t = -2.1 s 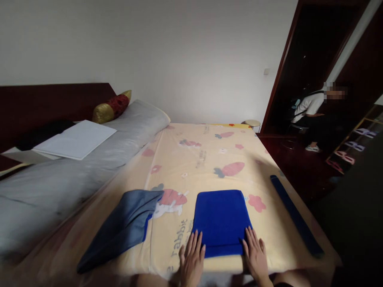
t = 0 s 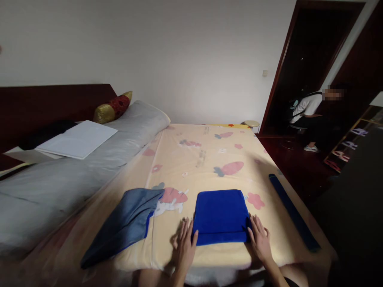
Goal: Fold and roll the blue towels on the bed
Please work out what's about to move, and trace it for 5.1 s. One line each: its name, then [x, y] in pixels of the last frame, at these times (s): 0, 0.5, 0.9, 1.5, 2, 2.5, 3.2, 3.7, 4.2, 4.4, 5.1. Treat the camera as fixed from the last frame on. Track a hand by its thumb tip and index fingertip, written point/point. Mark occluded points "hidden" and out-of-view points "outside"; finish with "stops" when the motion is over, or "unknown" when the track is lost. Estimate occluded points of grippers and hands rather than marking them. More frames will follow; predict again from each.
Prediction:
left hand: [194, 232]/[193, 221] [197, 242]/[202, 232] [195, 244]/[203, 236] [212, 241]/[214, 226] [218, 237]/[220, 222] [199, 240]/[203, 232] [198, 234]/[204, 226] [198, 233]/[200, 222] [204, 228]/[204, 216] [204, 228]/[208, 216] [200, 221]/[199, 210]
right hand: [250, 230]/[251, 218] [250, 243]/[242, 232] [247, 238]/[241, 233] [233, 236]/[230, 225] [225, 236]/[223, 223] [247, 240]/[240, 230] [239, 232]/[235, 228] [242, 229]/[242, 219] [238, 225]/[237, 216] [241, 227]/[240, 215] [237, 217]/[239, 208]

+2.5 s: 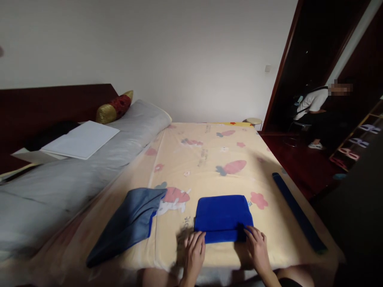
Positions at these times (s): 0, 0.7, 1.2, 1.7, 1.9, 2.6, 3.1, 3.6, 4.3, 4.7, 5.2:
left hand: [201, 240]/[205, 232] [201, 234]/[206, 225] [200, 233]/[202, 222] [207, 228]/[206, 216] [207, 228]/[210, 215] [202, 220]/[201, 210] [199, 247]/[204, 229] [195, 234]/[201, 229] [204, 226]/[205, 215] [219, 225]/[222, 214] [210, 225]/[208, 214]
right hand: [250, 240]/[243, 230] [242, 232]/[238, 228] [245, 229]/[244, 219] [241, 225]/[239, 216] [244, 227]/[243, 215] [239, 217]/[241, 207] [245, 238]/[241, 224] [245, 229]/[241, 225] [241, 223]/[242, 214] [223, 224]/[221, 215] [235, 221]/[235, 213]

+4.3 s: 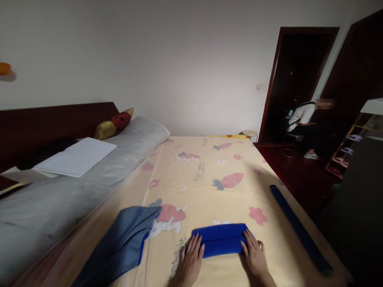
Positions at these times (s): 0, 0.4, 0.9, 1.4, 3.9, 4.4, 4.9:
bright blue towel: [220, 240] [219, 237] [221, 238] [221, 239] [243, 256] [290, 210] [287, 222]
left hand: [201, 249]/[202, 235] [218, 246]/[221, 233] [208, 247]/[206, 234] [189, 265]/[196, 247] unknown
right hand: [242, 243]/[242, 232] [222, 245]/[220, 234] [235, 241]/[235, 232] [243, 256]/[239, 239] [247, 251]/[248, 242] [290, 194]/[292, 185] [303, 252]/[292, 239]

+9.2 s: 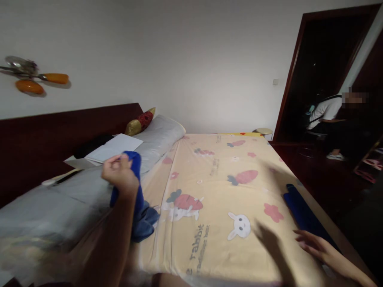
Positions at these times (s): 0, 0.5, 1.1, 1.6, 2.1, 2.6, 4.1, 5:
bright blue towel: [132, 182] [258, 206] [238, 246] [253, 250] [243, 246] [245, 233] [239, 255] [228, 205]
left hand: [129, 156]/[123, 158] [227, 192]/[224, 191] [235, 206]/[228, 207] [252, 227]/[249, 237] [241, 215]/[237, 227] [213, 208]/[205, 214] [155, 232]/[155, 225] [177, 221]/[172, 219]
right hand: [303, 245]/[293, 235] [252, 215]/[250, 202] [247, 236]/[260, 232] [248, 245]/[256, 236] [259, 218]/[262, 225] [282, 210]/[286, 217] [325, 248]/[326, 239] [291, 219]/[283, 218]

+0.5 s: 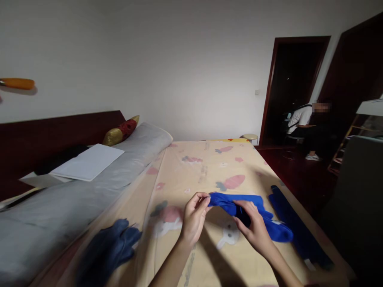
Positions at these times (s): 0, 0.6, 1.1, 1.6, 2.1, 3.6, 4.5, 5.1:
bright blue towel: [242, 209] [224, 253] [239, 255] [228, 251] [230, 238] [226, 263] [216, 212] [218, 236]
left hand: [209, 198]/[207, 197] [218, 210]/[211, 212] [233, 230]/[232, 240] [224, 219]/[220, 232] [196, 215]/[189, 222] [135, 250]/[135, 243] [161, 235]/[155, 234] unknown
right hand: [235, 218]/[233, 205] [229, 239]/[242, 234] [229, 248]/[238, 238] [240, 220]/[244, 227] [261, 210]/[265, 216] [300, 241]/[302, 234] [275, 219]/[269, 219] [297, 254]/[284, 249]

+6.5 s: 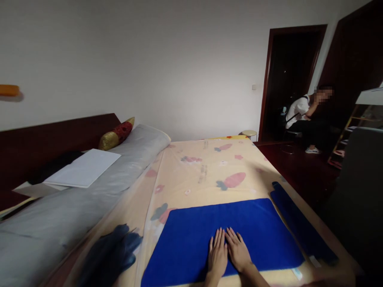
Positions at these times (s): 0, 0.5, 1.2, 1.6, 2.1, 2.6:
bright blue towel: [221, 238] [222, 238] [222, 230] stops
left hand: [224, 245]/[225, 231] [186, 244]/[182, 234] [214, 220]/[214, 210] [180, 217]/[177, 209] [215, 218]/[216, 208] [178, 219]/[175, 211]
right hand: [227, 244]/[225, 231] [258, 234]/[262, 222] [229, 220]/[228, 210] [259, 209]/[261, 200] [228, 215]/[227, 207] [262, 209]/[268, 201]

